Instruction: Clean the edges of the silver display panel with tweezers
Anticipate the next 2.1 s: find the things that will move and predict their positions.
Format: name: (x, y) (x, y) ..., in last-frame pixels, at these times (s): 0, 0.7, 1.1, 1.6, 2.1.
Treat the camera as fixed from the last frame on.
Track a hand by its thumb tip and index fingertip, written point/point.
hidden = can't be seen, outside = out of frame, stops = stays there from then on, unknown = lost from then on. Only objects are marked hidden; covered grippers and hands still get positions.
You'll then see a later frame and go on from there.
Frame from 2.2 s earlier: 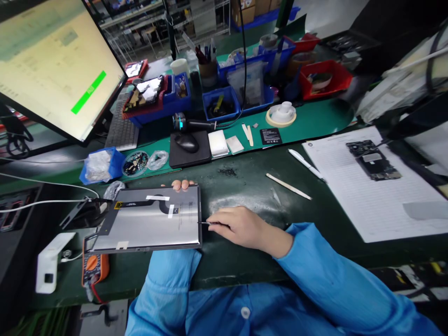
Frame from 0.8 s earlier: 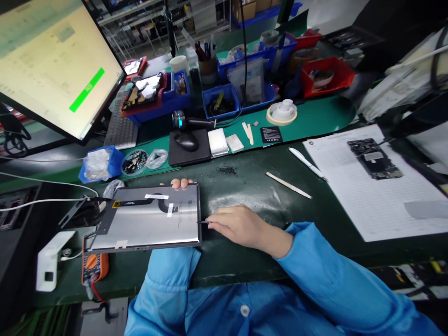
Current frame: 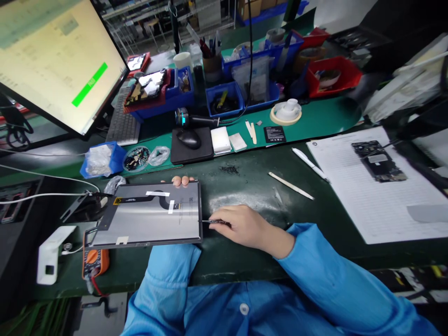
left hand: (162, 185)/(174, 186) (159, 184)/(174, 186) (159, 187)/(173, 185) (162, 190)/(165, 186) (159, 187)/(168, 187)

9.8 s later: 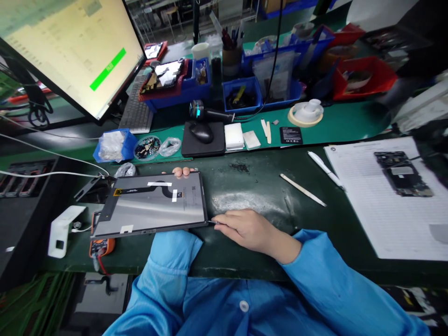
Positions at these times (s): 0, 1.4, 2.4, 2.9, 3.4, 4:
silver display panel: hidden (213, 226) (176, 230) stops
metal tweezers: (221, 224) (258, 283) (273, 290) (225, 282) (188, 275) (214, 276)
right hand: (217, 226)/(211, 221) (237, 258)/(245, 254) (289, 269)/(264, 263) (266, 314)/(246, 278) (248, 229)/(247, 232) (304, 196)/(301, 192)

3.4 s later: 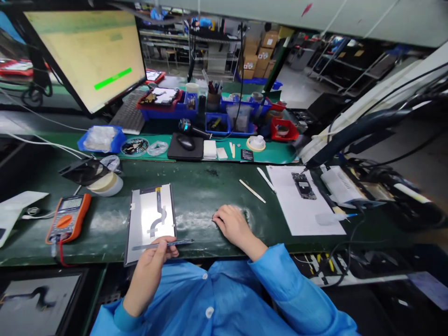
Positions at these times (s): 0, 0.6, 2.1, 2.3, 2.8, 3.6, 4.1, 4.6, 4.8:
metal tweezers: (163, 245) (185, 246) (187, 241) (188, 239) stops
pale wooden pry stick: (253, 190) (250, 190) (230, 235) (229, 240) (231, 235) (231, 238) stops
left hand: (168, 238)/(175, 240) (191, 243)/(197, 245) (201, 240)/(205, 243) stops
right hand: (214, 216)/(213, 219) (252, 193)/(251, 191) (219, 237)/(215, 239) stops

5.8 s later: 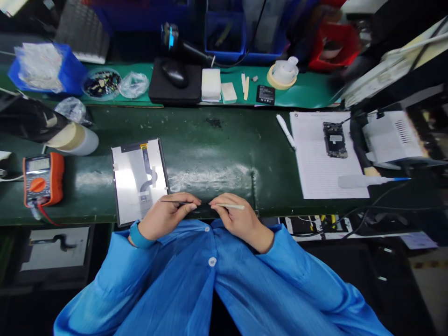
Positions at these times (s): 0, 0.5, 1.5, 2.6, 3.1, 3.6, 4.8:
silver display panel: (140, 180) (140, 180) (140, 180) (140, 180) (140, 180) (140, 180) (191, 211)
metal tweezers: (181, 202) (185, 207) (170, 217) (177, 237) (190, 227) (248, 173) (256, 181)
pale wooden pry stick: (227, 205) (229, 204) (246, 158) (264, 152) stops
left hand: (195, 204)/(200, 205) (193, 207)/(199, 208) (177, 202)/(184, 208) (180, 215)/(206, 219) (175, 239)/(194, 224) (121, 218)/(136, 231) (153, 238)/(164, 235)
right hand: (214, 204)/(210, 209) (216, 205)/(210, 210) (228, 159)/(225, 160) (251, 169)/(252, 167) (204, 224)/(203, 220) (250, 178)/(250, 172) (219, 209)/(206, 213)

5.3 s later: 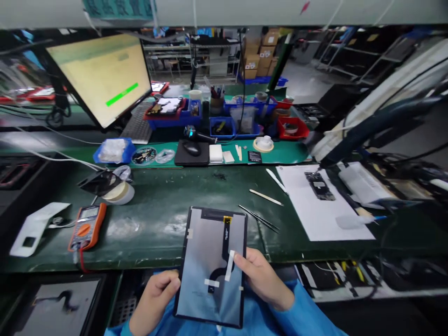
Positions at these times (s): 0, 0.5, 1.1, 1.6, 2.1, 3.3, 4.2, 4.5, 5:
silver display panel: (213, 265) (211, 261) (226, 240) (226, 242) (221, 259) (212, 288) (174, 266) outside hidden
right hand: (233, 252)/(225, 263) (231, 256)/(223, 266) (241, 234)/(239, 231) (239, 236)/(237, 233) (235, 247)/(230, 245) (226, 274)/(223, 290) (197, 249)/(194, 240) (193, 250)/(194, 243) (192, 251)/(193, 246)

